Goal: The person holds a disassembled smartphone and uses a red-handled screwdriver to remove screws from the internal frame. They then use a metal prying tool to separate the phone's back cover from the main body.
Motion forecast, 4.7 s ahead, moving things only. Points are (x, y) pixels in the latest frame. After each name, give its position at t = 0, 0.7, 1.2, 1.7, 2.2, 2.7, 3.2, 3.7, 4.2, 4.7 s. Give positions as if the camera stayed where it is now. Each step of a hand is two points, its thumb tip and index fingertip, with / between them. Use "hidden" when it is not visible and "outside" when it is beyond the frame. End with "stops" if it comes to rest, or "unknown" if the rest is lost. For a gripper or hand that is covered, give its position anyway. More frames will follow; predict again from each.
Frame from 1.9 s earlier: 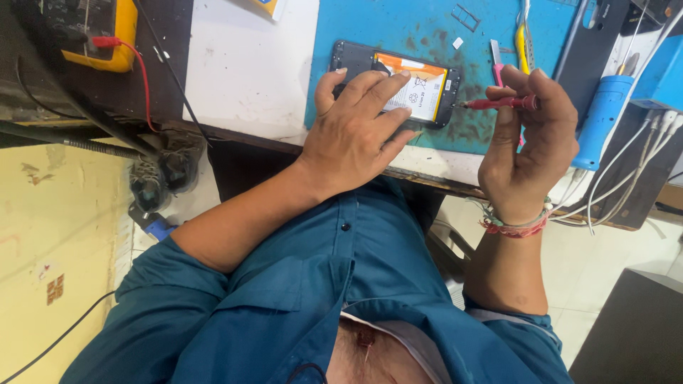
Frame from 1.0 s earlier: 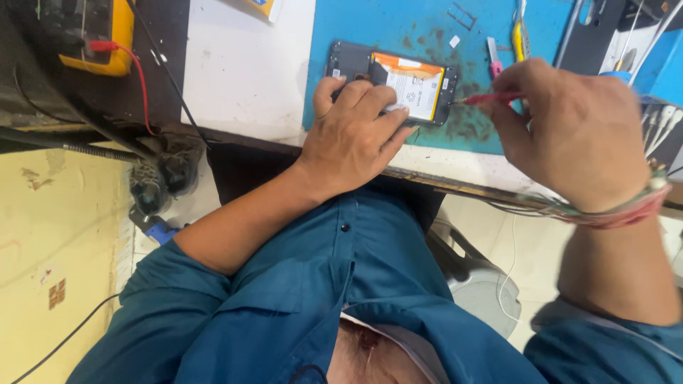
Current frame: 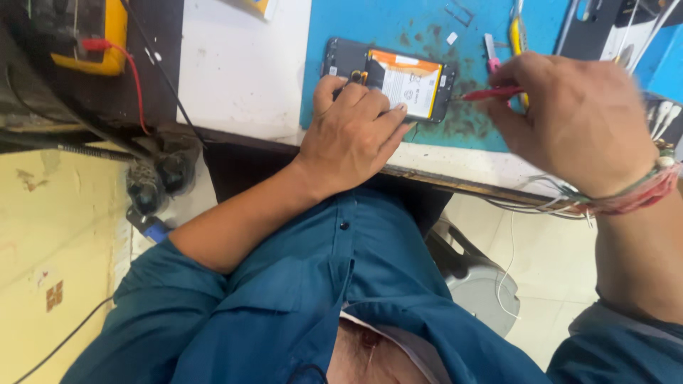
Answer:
smartphone: (388, 80) (399, 82) (381, 103) (414, 93) (360, 124) (372, 142) (374, 118) (374, 109) (366, 100) (362, 99)
red-handled screwdriver: (494, 94) (508, 14) (499, 29) stops
left hand: (405, 129)/(402, 110) (414, 158)/(413, 142) (330, 169)/(327, 160) (348, 139)/(349, 108) (359, 94)/(369, 83) (373, 112)/(386, 111) (360, 83)/(387, 86) (319, 77)/(401, 83) (312, 74)/(386, 68) (304, 72)/(387, 75)
right hand: (489, 98)/(519, 103) (507, 47)/(519, 27) (379, 170)/(406, 106) (443, 131)/(440, 117) (407, 156)/(394, 139) (408, 145)/(401, 146) (413, 145)/(402, 130) (414, 143)/(411, 126) (343, 202)/(356, 152) (401, 162)/(415, 130)

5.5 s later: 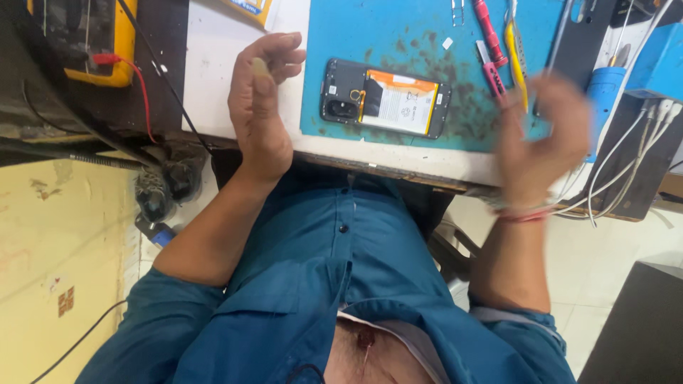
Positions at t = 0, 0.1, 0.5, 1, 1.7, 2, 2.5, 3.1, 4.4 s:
smartphone: (384, 99) (384, 99) (386, 102) (372, 120) (381, 116) (382, 111) (375, 103) (388, 102) (394, 123)
dark grey phone back cover: (576, 51) (576, 49) (570, 55) (409, 96) (381, 105) (383, 103) (374, 100) (388, 100) (395, 122)
left hand: (267, 78)/(291, 50) (294, 83)/(306, 59) (371, 125)/(358, 94) (370, 145)/(334, 72) (344, 140)/(330, 104) (344, 145)/(332, 101) (342, 131)/(354, 64) (343, 129)/(351, 60) (361, 124)/(379, 115)
right hand: (501, 99)/(519, 87) (554, 70)/(585, 61) (548, 73)/(593, 65) (413, 136)/(428, 83) (386, 142)/(387, 92) (373, 136)/(382, 85) (369, 131)/(377, 83) (406, 138)/(423, 86) (410, 127)/(409, 112)

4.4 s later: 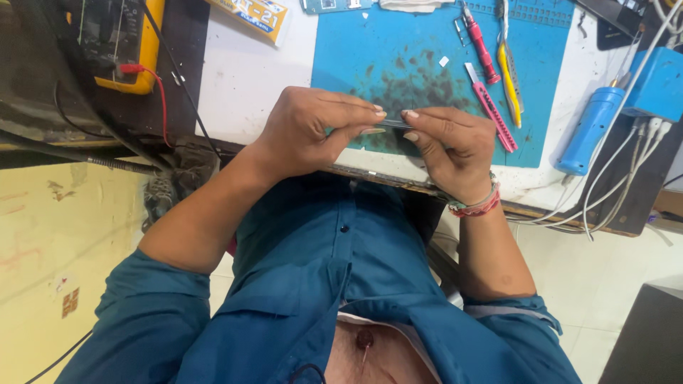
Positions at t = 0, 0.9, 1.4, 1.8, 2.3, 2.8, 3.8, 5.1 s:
smartphone: (393, 125) (398, 122) (409, 135) (415, 120) (384, 123) (389, 139) (397, 125) (388, 116)
dark grey phone back cover: (393, 122) (398, 118) (411, 125) (420, 94) (409, 110) (389, 135) (397, 121) (388, 114)
left hand: (362, 126)/(379, 117) (380, 130)/(387, 104) (402, 148)/(422, 103) (391, 117)/(404, 93) (371, 103)/(374, 71) (353, 145)/(363, 120) (377, 128)/(388, 113) (367, 126)/(381, 111)
right hand: (409, 130)/(408, 115) (418, 126)/(426, 110) (431, 143)/(446, 121) (416, 133)/(434, 102) (399, 148)/(414, 114) (423, 162)/(426, 137) (409, 138)/(414, 120) (404, 123)/(402, 117)

